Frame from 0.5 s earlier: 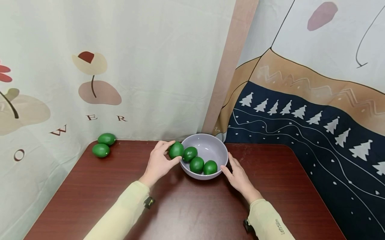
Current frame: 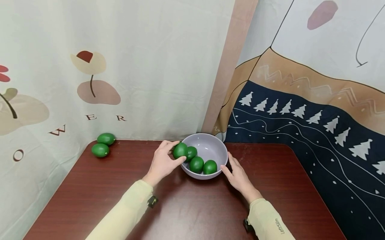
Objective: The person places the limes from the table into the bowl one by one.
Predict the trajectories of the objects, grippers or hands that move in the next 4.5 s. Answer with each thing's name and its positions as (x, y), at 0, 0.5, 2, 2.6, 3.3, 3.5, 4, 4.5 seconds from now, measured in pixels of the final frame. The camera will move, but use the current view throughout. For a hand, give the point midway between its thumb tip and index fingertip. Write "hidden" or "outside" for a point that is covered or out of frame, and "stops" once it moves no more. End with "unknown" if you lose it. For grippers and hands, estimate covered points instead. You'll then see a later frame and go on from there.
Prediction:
green lime: (180, 151) (183, 153) (189, 157) (190, 159) (192, 160) stops
left hand: (177, 150) (180, 151) (186, 156) (187, 158) (189, 161) stops

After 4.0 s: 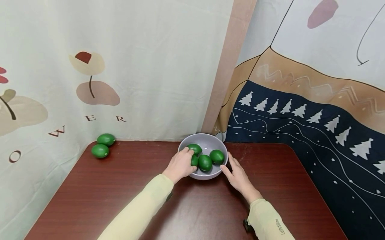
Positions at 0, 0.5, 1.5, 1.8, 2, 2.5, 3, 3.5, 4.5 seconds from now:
left hand: (189, 162) (190, 161) (189, 161) (187, 159) (186, 158) (175, 154) (155, 155) (131, 158) (116, 153)

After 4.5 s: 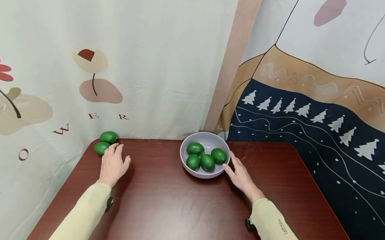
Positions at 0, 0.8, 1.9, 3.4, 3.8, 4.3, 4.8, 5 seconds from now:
green lime: (102, 149) (102, 149) (104, 148) (105, 152) (105, 154) (106, 154) (110, 154) (112, 153)
left hand: (119, 150) (108, 147) (102, 148) (103, 154) (101, 154) (100, 154) (105, 153) (107, 151)

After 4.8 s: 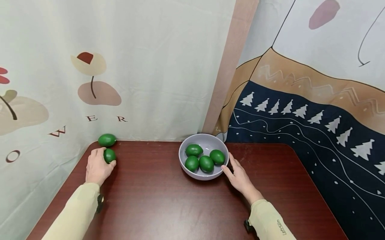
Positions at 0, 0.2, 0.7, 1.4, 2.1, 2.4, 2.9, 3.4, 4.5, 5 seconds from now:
green lime: (108, 156) (110, 155) (116, 152) (123, 147) (134, 142) (138, 140) (146, 138) (158, 137) (178, 138) (185, 140)
left hand: (103, 155) (105, 154) (111, 150) (119, 146) (129, 142) (134, 141) (143, 139) (155, 138) (176, 139) (182, 140)

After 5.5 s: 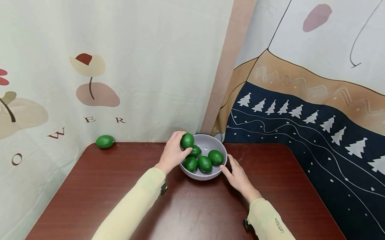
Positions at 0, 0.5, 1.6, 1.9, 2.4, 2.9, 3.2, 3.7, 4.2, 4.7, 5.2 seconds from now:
green lime: (187, 141) (193, 142) (200, 145) (201, 146) (203, 146) stops
left hand: (184, 141) (190, 141) (196, 144) (198, 145) (200, 145) (202, 147) (203, 147) (202, 148) (202, 149) (199, 147) (193, 146)

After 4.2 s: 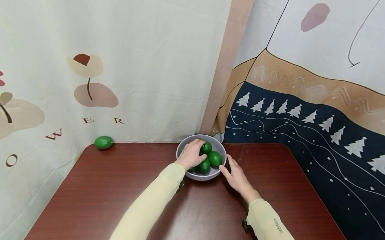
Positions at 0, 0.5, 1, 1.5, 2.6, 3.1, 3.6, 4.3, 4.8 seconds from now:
left hand: (201, 149) (198, 148) (192, 147) (186, 145) (160, 144) (148, 144) (137, 144) (123, 144) (116, 143)

